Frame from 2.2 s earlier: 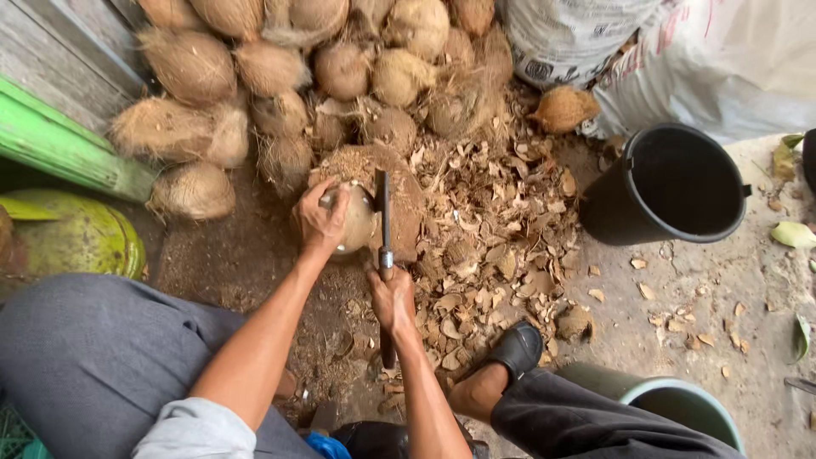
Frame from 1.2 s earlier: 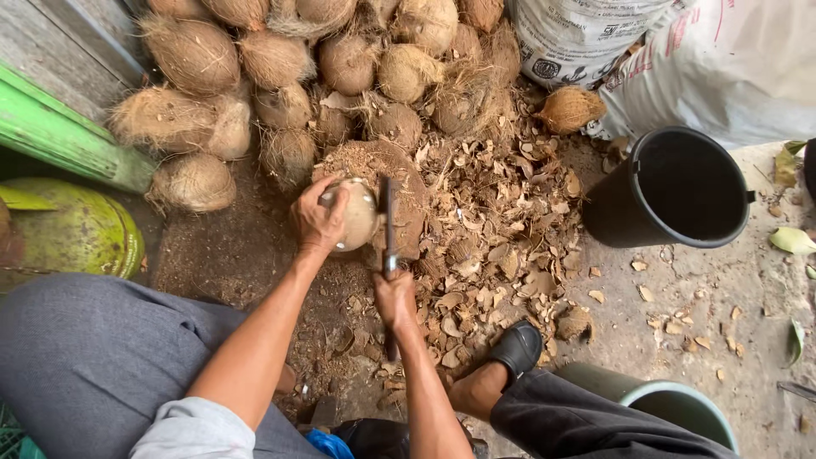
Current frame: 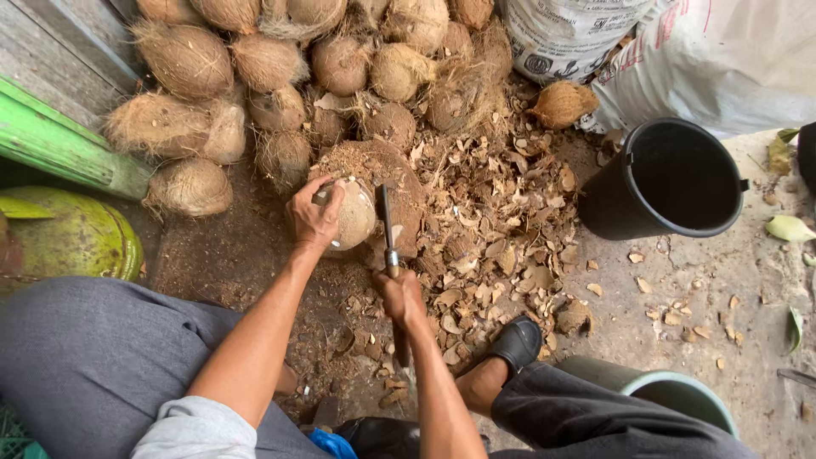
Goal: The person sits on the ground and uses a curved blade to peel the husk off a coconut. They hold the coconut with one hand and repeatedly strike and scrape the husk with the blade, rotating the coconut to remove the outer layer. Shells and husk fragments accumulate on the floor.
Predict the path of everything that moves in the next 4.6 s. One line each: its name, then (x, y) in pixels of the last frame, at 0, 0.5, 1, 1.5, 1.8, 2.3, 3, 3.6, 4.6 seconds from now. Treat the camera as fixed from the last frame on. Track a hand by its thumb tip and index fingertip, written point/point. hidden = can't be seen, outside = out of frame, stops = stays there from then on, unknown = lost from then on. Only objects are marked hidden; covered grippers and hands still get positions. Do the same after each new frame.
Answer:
wooden-handled cleaver: (393, 265) (382, 272) (390, 262) (399, 260) (401, 258) (386, 263) (433, 239) (416, 236) (386, 263)
left hand: (338, 180)/(328, 174) (335, 182)/(331, 176) (339, 189)/(329, 182) (338, 187)/(330, 183) (336, 186)/(329, 182) (351, 186)/(337, 175) (334, 182)/(323, 177) (329, 185)/(322, 178) (335, 189)/(314, 197)
right hand: (375, 271)/(374, 282) (366, 278)/(369, 291) (382, 267)/(380, 281) (383, 266)/(382, 278) (386, 268)/(384, 281) (371, 271)/(372, 285) (399, 251)/(400, 267) (392, 248)/(392, 262) (367, 268)/(373, 291)

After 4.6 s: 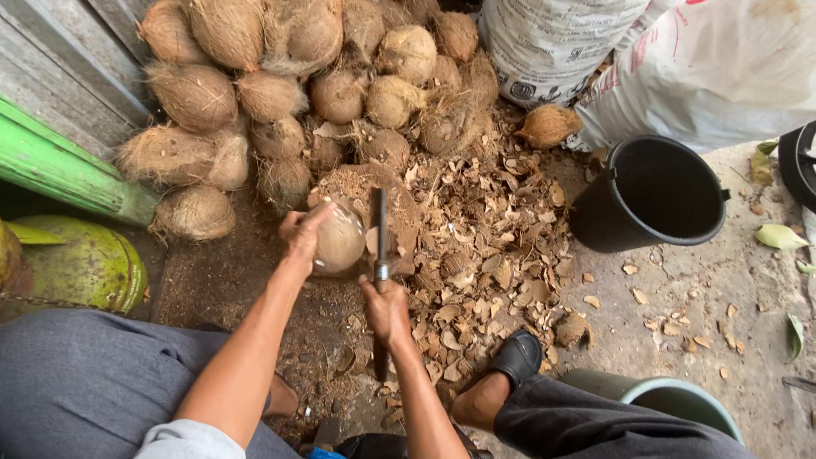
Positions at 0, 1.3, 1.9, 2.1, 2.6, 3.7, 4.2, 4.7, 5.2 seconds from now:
wooden-handled cleaver: (381, 275) (404, 256) (385, 271) (389, 266) (380, 269) (379, 274) (384, 266) (384, 271) (381, 281)
left hand: (331, 207)/(312, 216) (335, 201)/(332, 204) (340, 201)/(334, 203) (337, 200)/(337, 205) (338, 200)/(336, 208) (340, 203)/(337, 206) (335, 203)/(336, 204) stops
right hand: (363, 281)/(370, 303) (379, 266)/(383, 287) (373, 282)/(375, 297) (375, 283)/(377, 296) (377, 279)/(376, 294) (365, 285)/(367, 299) (373, 274)/(373, 286) (371, 285)/(369, 296) (368, 293)/(364, 297)

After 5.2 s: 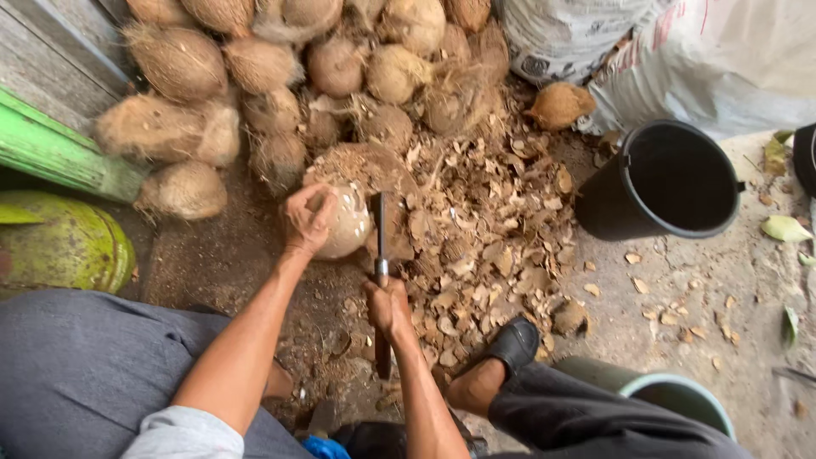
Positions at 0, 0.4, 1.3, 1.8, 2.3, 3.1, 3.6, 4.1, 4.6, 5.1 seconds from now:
partly shelled coconut: (335, 222) (337, 217) (333, 229) (342, 213) (339, 218) (346, 223) (347, 225) (341, 230) (351, 227) (335, 223)
wooden-handled cleaver: (381, 272) (389, 263) (433, 287) (409, 275) (392, 266) (394, 263) (399, 269) (402, 277) (397, 275) (394, 279)
left hand: (332, 192)/(329, 189) (338, 188)/(330, 189) (337, 202)/(332, 194) (367, 221)/(331, 170) (340, 181)/(331, 193) (346, 189)/(342, 199) (348, 190)/(335, 195) (349, 202)/(334, 195) (353, 199)/(340, 194) (362, 211)/(325, 187)
right hand: (368, 284)/(364, 288) (377, 263)/(375, 280) (407, 293)/(417, 303) (384, 279)/(395, 296) (378, 273)/(391, 285) (385, 268)/(378, 279) (384, 285)/(385, 297) (377, 293)/(390, 302) (381, 280)/(381, 295) (373, 283)/(381, 300)

